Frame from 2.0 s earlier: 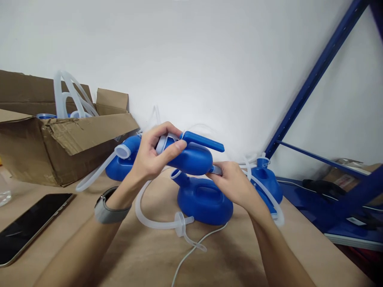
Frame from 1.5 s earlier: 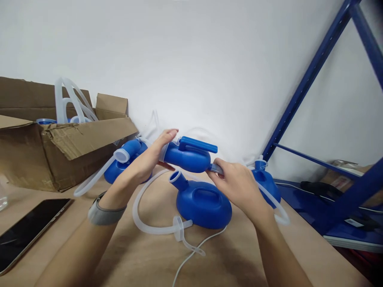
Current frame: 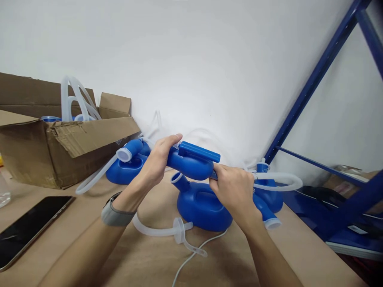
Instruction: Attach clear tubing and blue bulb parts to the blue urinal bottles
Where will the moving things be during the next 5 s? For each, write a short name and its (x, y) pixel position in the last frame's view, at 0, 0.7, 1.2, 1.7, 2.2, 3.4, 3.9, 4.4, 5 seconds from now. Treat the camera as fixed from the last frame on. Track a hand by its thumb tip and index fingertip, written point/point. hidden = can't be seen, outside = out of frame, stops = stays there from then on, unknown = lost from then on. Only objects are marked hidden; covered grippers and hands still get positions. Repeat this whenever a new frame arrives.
blue bulb receiver with handle: hidden (180, 148) (156, 139) (179, 152) hidden (166, 158) (181, 167) (158, 186) (158, 186)
clear corrugated tube with cap: (147, 230) (137, 215) (133, 216) (132, 216) (133, 221) (135, 215) (146, 225) (184, 175) (172, 176)
right hand: (214, 173)/(213, 176) (212, 167)/(214, 160) (225, 155)/(208, 158) (205, 164)/(199, 174) (202, 159)/(201, 175) (182, 246)/(166, 223) (186, 237)/(168, 219) (188, 173)/(186, 161) (188, 201)/(185, 183)

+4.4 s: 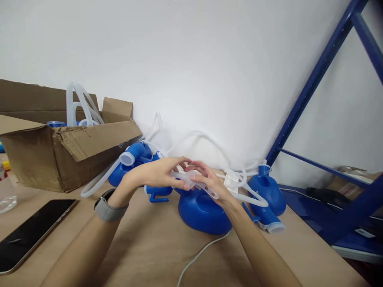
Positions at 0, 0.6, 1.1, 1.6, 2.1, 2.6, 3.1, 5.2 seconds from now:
clear corrugated tube with cap: (186, 178) (172, 179) (173, 178) (167, 183) (160, 190) (157, 187) (143, 177) (142, 183)
blue urinal bottle: (205, 211) (203, 212) (203, 212) (202, 213) (201, 216) (201, 216) (201, 216) (205, 235)
left hand: (191, 182)/(196, 165) (172, 186)/(178, 173) (177, 185)/(180, 175) unknown
right hand: (190, 176)/(187, 164) (190, 204)/(186, 186) (191, 208)/(183, 186) (192, 214)/(183, 193) (195, 219)/(183, 199) (194, 218)/(181, 196) (190, 193)/(187, 192) (190, 180)/(190, 185)

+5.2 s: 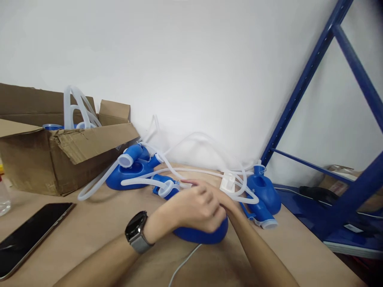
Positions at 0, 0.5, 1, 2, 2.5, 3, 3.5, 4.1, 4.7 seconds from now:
blue bulb receiver with handle: (160, 183) (160, 183) (160, 183) hidden hidden hidden (191, 184) (214, 204) (215, 213)
clear corrugated tube with cap: (147, 182) (147, 182) (147, 182) (185, 183) (194, 188) (203, 177) (243, 154) (276, 159) (289, 156)
blue urinal bottle: (202, 234) (202, 234) (202, 234) (195, 217) (193, 220) (200, 237) (195, 228) (175, 192) (171, 183)
right hand: (187, 181)/(188, 185) (144, 257)/(153, 215) (144, 252)/(137, 208) (206, 220)/(191, 183) (221, 220)/(203, 187) (225, 174)/(221, 168) (257, 152)/(271, 149) (270, 153)/(274, 132) (283, 153)/(297, 128)

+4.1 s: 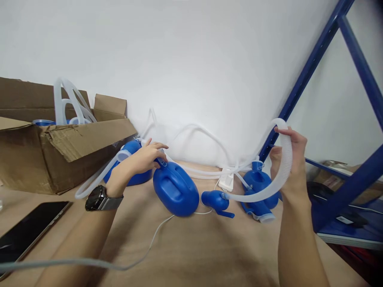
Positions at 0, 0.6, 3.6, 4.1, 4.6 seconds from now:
blue bulb receiver with handle: (215, 201) (217, 211) (197, 164) (204, 163) (204, 163)
clear corrugated tube with cap: (286, 155) (302, 152) (224, 214) (224, 214) (238, 182)
blue urinal bottle: (175, 189) (171, 180) (178, 171) (178, 171) (182, 163)
right hand: (273, 149)/(278, 127) (289, 149)/(305, 123) (197, 187)/(197, 169) unknown

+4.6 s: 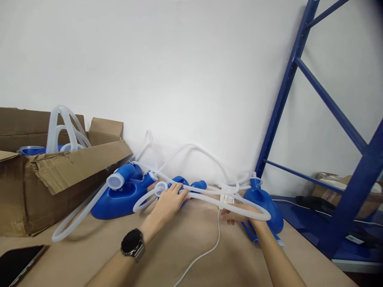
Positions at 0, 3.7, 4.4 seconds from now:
clear corrugated tube with cap: (239, 210) (227, 282) (227, 282)
blue urinal bottle: (264, 208) outside outside
blue bulb receiver with handle: (254, 230) (130, 240) (131, 248)
clear corrugated tube with cap: (193, 146) (162, 189) (198, 196)
left hand: (186, 194)/(185, 193) (137, 165)/(134, 169) (170, 210)/(171, 211)
right hand: (218, 213)/(219, 215) (334, 250)/(319, 240) (311, 249)/(302, 236)

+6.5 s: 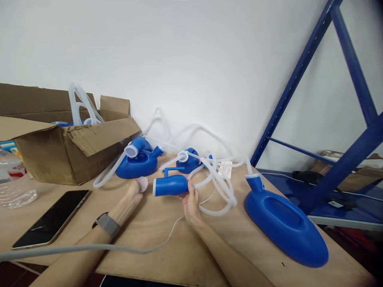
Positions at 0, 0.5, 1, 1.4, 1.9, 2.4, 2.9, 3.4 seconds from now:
blue bulb receiver with handle: (171, 186) (174, 182) (170, 183) (174, 182) (160, 175) (159, 178) (156, 177) (166, 186)
clear corrugated tube with cap: (218, 179) (223, 179) (219, 182) (222, 181) (218, 184) (211, 190) (203, 195) (212, 191)
translucent lid with retaining ring: (142, 184) (156, 180) (148, 191) (154, 190) (152, 192) (152, 192) (152, 192) hidden
left hand: (145, 172)/(145, 177) (161, 178)/(161, 178) (162, 178)/(151, 189) (159, 176)/(153, 184) (157, 171)/(157, 173) (157, 172)/(155, 175) (153, 170)/(148, 179) (166, 195)/(163, 177)
right hand: (184, 182)/(182, 176) (190, 178)/(186, 172) (188, 178)/(184, 176) (192, 177)/(187, 173) (188, 180)/(175, 182) (179, 184)/(176, 193) (186, 179)/(185, 186) (195, 166)/(191, 178)

